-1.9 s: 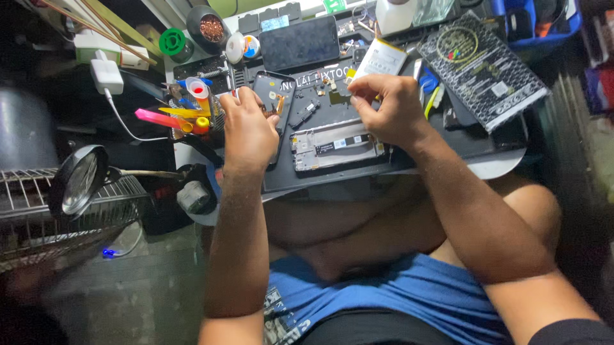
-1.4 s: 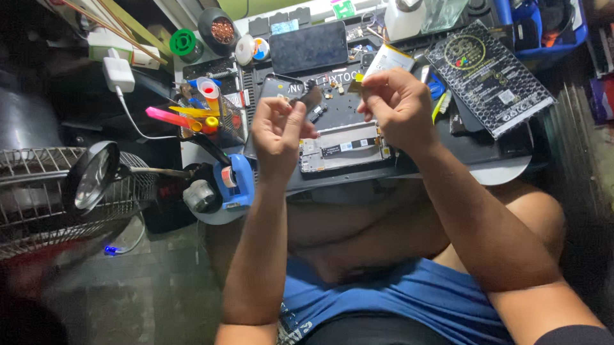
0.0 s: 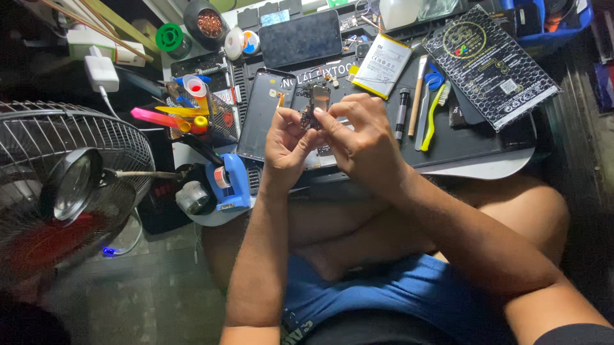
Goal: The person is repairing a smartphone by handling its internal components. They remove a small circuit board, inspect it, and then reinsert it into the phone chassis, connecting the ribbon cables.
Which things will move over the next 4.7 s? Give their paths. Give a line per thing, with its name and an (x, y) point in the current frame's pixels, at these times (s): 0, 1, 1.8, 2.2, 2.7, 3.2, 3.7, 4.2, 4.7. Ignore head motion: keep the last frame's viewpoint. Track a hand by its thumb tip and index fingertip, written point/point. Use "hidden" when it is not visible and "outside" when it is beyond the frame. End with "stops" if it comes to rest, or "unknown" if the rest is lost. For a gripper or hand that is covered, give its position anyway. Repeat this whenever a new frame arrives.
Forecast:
small phone circuit board: (316, 103) (330, 110) (330, 114) (331, 116) (331, 118) (360, 86) (365, 78) (320, 121) (318, 125)
left hand: (311, 130)/(303, 122) (320, 129)/(310, 112) (325, 131)/(319, 119) (326, 131)/(318, 121) (328, 135)/(320, 122) (297, 125)/(282, 107) (250, 120)/(243, 105) (328, 145)/(311, 94) (314, 152)/(306, 97)
right hand: (322, 128)/(314, 114) (335, 114)/(333, 107) (328, 128)/(327, 114) (328, 126)/(325, 114) (330, 126)/(327, 120) (355, 94)/(360, 82) (366, 88)/(375, 72) (326, 131)/(319, 124) (323, 138)/(330, 128)

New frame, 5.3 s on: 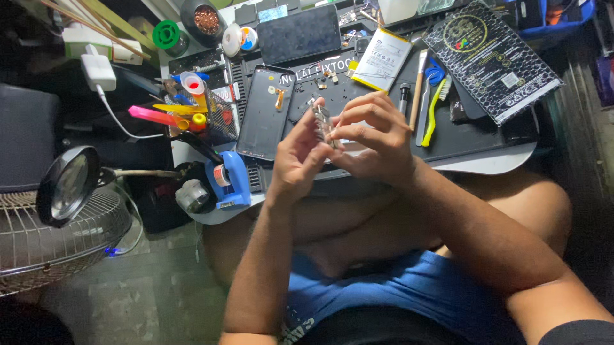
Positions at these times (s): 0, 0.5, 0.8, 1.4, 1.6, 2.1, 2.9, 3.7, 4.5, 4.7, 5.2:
small phone circuit board: (322, 125) (257, 117) (266, 116) (280, 120) (279, 121) (282, 122) (283, 121) (296, 124) (320, 138) (323, 142) (323, 146)
left hand: (329, 148)/(321, 99) (274, 124)/(254, 98) (285, 123)/(257, 96) (301, 129)/(267, 98) (301, 131)/(268, 99) (303, 131)/(268, 99) (304, 133)/(270, 99) (318, 147)/(285, 98) (323, 152)/(324, 113) (324, 156)/(328, 121) (328, 153)/(336, 129)
right hand: (323, 140)/(330, 139) (426, 63)/(419, 55) (428, 57)/(422, 45) (350, 69)/(345, 63) (348, 72)/(341, 57) (351, 76)/(346, 70) (346, 84)/(350, 61) (340, 50)/(344, 48) (336, 134)/(327, 130) (340, 139)/(325, 124) (344, 149)/(324, 136)

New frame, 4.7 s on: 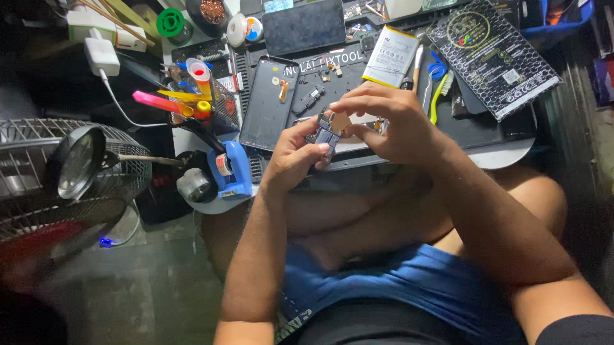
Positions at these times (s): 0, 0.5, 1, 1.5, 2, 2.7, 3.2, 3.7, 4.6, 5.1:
small phone circuit board: (328, 131) (328, 135) (324, 132) (328, 129) (330, 120) (330, 123) (325, 110) (303, 118) (307, 132) (306, 106)
open phone chassis with ribbon cable: (347, 138) (347, 138) (347, 138) (347, 138) (347, 138) (347, 138) (347, 138) (347, 138) (342, 130) (342, 107)
left hand: (328, 145)/(333, 111) (333, 142)/(341, 119) (334, 140)/(335, 120) (345, 137)/(342, 119) (337, 124)/(333, 113) (348, 128)/(331, 95) (289, 109)/(289, 91) (301, 122)/(278, 93) (309, 128)/(293, 103) (314, 111)/(259, 86)
right hand: (346, 128)/(332, 112) (349, 138)/(330, 123) (347, 137)/(339, 96) (343, 125)/(340, 135) (346, 115)/(341, 120) (346, 116)/(346, 116) (347, 112)/(344, 112) (351, 135)/(336, 117) (342, 156)/(341, 109) (339, 140)/(352, 86)

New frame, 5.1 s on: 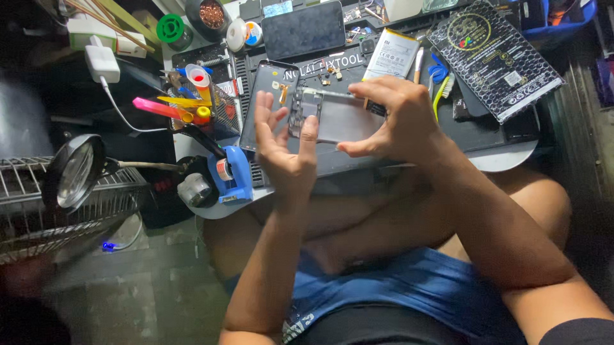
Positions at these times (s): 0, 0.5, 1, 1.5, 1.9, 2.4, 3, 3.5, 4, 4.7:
small phone circuit board: (305, 112) (322, 92) (344, 103) (349, 106) (352, 109) (353, 111) (353, 110) (352, 113) (351, 124) (349, 123)
open phone chassis with ribbon cable: (338, 118) (350, 122) (354, 140) (359, 141) (358, 145) (358, 146) (359, 145) (357, 149) (353, 157) (338, 154)
left hand: (313, 117)/(258, 93) (326, 112)/(308, 74) (330, 119)/(330, 82) (332, 119)/(334, 85) (337, 122)/(338, 86) (344, 141)/(336, 85) (367, 159)/(332, 84) (365, 152)/(334, 81) (348, 123)/(349, 99) (347, 127)/(345, 115)
right hand: (339, 145)/(351, 92) (380, 113)/(351, 92) (358, 120)/(356, 85) (356, 125)/(364, 88) (362, 127)/(368, 95) (368, 104)/(368, 92) (366, 105)/(372, 89) (369, 102)/(374, 93) (363, 115)/(365, 111) (335, 76)/(338, 68)

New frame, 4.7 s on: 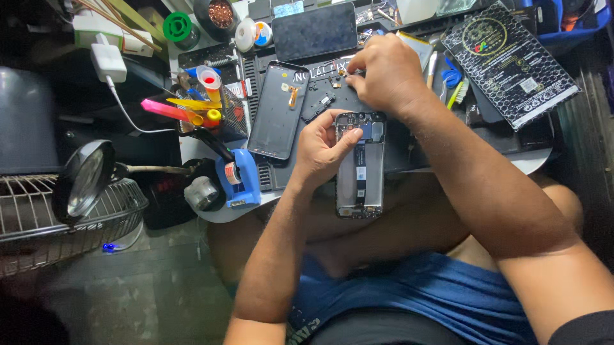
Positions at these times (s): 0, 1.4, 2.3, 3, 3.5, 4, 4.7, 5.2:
open phone chassis with ribbon cable: (361, 165) (364, 162) (364, 162) (364, 161) (364, 160) (364, 160) (370, 157) (370, 155)
left hand: (360, 132)/(358, 120) (365, 133)/(356, 105) (363, 131)/(353, 102) (355, 130)/(356, 102) (350, 143)/(357, 102) (351, 145)/(352, 99) (358, 145)/(352, 98) (357, 141)/(347, 96)
right hand: (346, 79)/(348, 70) (371, 108)/(365, 96) (386, 92)/(373, 97) (372, 108)/(380, 95) (387, 112)/(380, 106) (392, 124)/(380, 112) (372, 116)/(371, 111) (374, 109)/(374, 109)

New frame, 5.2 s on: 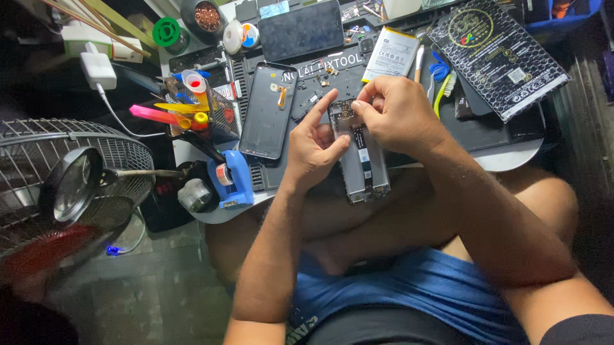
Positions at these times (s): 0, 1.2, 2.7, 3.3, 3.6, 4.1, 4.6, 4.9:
small phone circuit board: (347, 115) (362, 96) (367, 99) (328, 109) (325, 116) (331, 118) (337, 120) (337, 121)
open phone chassis with ribbon cable: (359, 151) (357, 145) (352, 138) (357, 138) stops
left hand: (345, 138)/(334, 93) (337, 140)/(325, 81) (342, 165)/(303, 139) (330, 112)/(317, 85) (328, 114)/(312, 109) (333, 121)/(325, 102) (336, 119)/(335, 112) (337, 118)/(338, 109)
right hand: (359, 105)/(359, 105) (374, 84)/(374, 87) (376, 90)/(375, 91) (373, 112)/(362, 79) (383, 111)/(362, 101) (362, 110)/(362, 93) (359, 112)/(370, 86) (354, 112)/(364, 85)

